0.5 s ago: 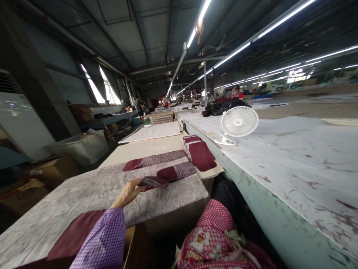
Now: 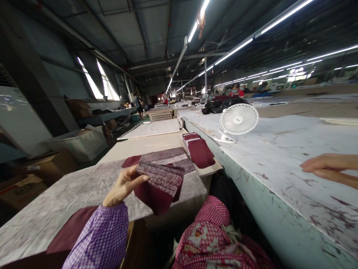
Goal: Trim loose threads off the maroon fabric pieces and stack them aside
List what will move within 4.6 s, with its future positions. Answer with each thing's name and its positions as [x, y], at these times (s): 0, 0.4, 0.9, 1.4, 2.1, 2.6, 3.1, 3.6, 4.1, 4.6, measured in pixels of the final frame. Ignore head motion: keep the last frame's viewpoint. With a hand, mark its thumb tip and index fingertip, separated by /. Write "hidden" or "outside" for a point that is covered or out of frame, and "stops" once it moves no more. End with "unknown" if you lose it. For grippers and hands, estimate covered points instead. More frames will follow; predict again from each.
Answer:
fanned bundle of maroon fabric pieces: [158, 185] [202, 195] [249, 192] [263, 198] [257, 223] [254, 223] [262, 232] [254, 230] [254, 232] [254, 236]
left hand: [147, 179]/[148, 175] [195, 173]/[195, 167] [232, 180]/[236, 173] [242, 185]/[245, 180] [242, 199]/[239, 207] [242, 203]/[244, 206] [242, 209]/[242, 218] [235, 208]/[232, 217] [233, 211]/[229, 223] [232, 211]/[227, 222]

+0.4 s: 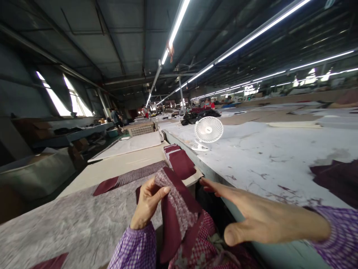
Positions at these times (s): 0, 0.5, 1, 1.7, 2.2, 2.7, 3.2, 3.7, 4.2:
fanned bundle of maroon fabric pieces: [176, 209] [214, 197] [225, 200] [224, 225] [222, 225] [226, 233] [220, 233] [220, 235] [220, 238]
left hand: [168, 187]/[169, 181] [200, 188]/[203, 180] [209, 191]/[211, 186] [210, 205]/[209, 213] [210, 209]/[212, 211] [209, 215]/[211, 224] [205, 215]/[202, 225] [203, 218]/[200, 232] [203, 219]/[199, 232]
right hand: [225, 236]/[201, 178] [231, 185]/[222, 171] [244, 178]/[236, 174] [242, 177]/[235, 181] [233, 189]/[235, 193] [232, 181]/[235, 192] [226, 196]/[225, 200] [219, 186]/[223, 195] [217, 193]/[216, 195]

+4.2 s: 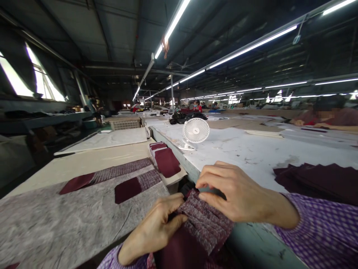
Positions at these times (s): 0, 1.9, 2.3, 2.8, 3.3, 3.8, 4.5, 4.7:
fanned bundle of maroon fabric pieces: [200, 230] [232, 175] [226, 167] stops
maroon fabric piece: hidden [275, 174] [250, 191] [246, 194] [248, 189] [246, 189] [232, 194] [237, 189]
left hand: [186, 213]/[182, 226] [227, 164]/[226, 160] [223, 164]/[219, 161] [216, 164]/[217, 163] [235, 173]/[229, 161] [234, 175]/[228, 184] [220, 172]/[218, 177] [216, 171]/[217, 174]
right hand: [202, 188]/[200, 190] [248, 154]/[247, 157] [238, 169]/[237, 169] [237, 170]/[236, 171] [245, 168]/[244, 171] [245, 159]/[237, 163] [249, 172]/[233, 165] [250, 180]/[233, 168]

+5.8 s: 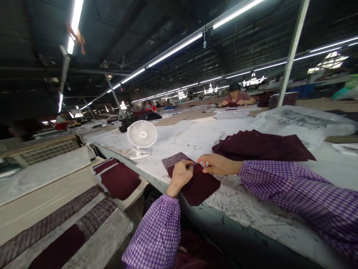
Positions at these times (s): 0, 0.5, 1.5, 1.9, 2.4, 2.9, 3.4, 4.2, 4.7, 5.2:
left hand: [191, 168]/[195, 163] [192, 168]/[193, 164] [192, 168]/[197, 166] [193, 167]/[198, 169] [192, 168]/[196, 166] [184, 171]/[188, 174] [184, 174]/[186, 174] [175, 176]/[178, 181] [171, 177]/[172, 179] [170, 179]/[174, 181]
right hand: [205, 170]/[199, 165] [203, 170]/[197, 169] [203, 171]/[202, 170] [203, 170]/[200, 167] [202, 169]/[196, 168] [203, 168]/[195, 169] [199, 170]/[186, 173] [198, 162]/[191, 166] [183, 178]/[175, 177] [183, 179]/[176, 181]

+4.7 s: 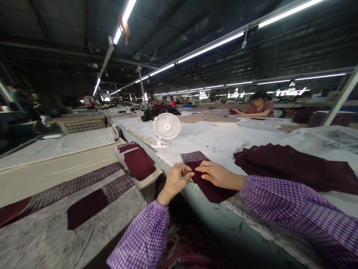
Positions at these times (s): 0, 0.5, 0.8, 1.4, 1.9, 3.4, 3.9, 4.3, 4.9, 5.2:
maroon fabric piece: [215, 188] [215, 189] [215, 188] [231, 161] [268, 159] hidden hidden hidden hidden hidden
maroon fabric piece: hidden hidden hidden hidden hidden [234, 139] [205, 183] [209, 187] stops
left hand: [191, 171]/[191, 173] [190, 173]/[192, 176] [181, 170]/[184, 170] [199, 176]/[198, 170] [207, 178]/[208, 180] [203, 166]/[202, 164] [196, 170]/[192, 159] [207, 165]/[206, 163] [207, 166]/[213, 166] [208, 167]/[214, 168]
right hand: [202, 175]/[195, 172] [203, 176]/[195, 176] [203, 175]/[188, 177] [227, 151]/[226, 153] [261, 140]/[261, 137] [229, 130]/[229, 139] [211, 168]/[205, 164] [212, 171]/[217, 171] [221, 170]/[216, 168] [220, 171]/[215, 170]

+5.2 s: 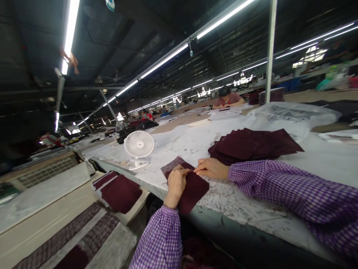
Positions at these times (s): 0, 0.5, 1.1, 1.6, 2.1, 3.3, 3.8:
maroon fabric piece: [191, 191] [191, 190] [192, 190] [191, 190] [190, 190] [189, 191] [191, 179]
left hand: [186, 172]/[192, 171] [186, 172]/[193, 172] [186, 173]/[192, 173] [178, 178]/[183, 179] [172, 182]/[175, 183] [158, 184]/[164, 180] [173, 179]/[177, 175]
right hand: [197, 172]/[194, 173] [197, 173]/[194, 173] [197, 172]/[191, 174] [200, 172]/[188, 175] [192, 173]/[179, 178] [182, 179]/[169, 185] [187, 167]/[188, 166]

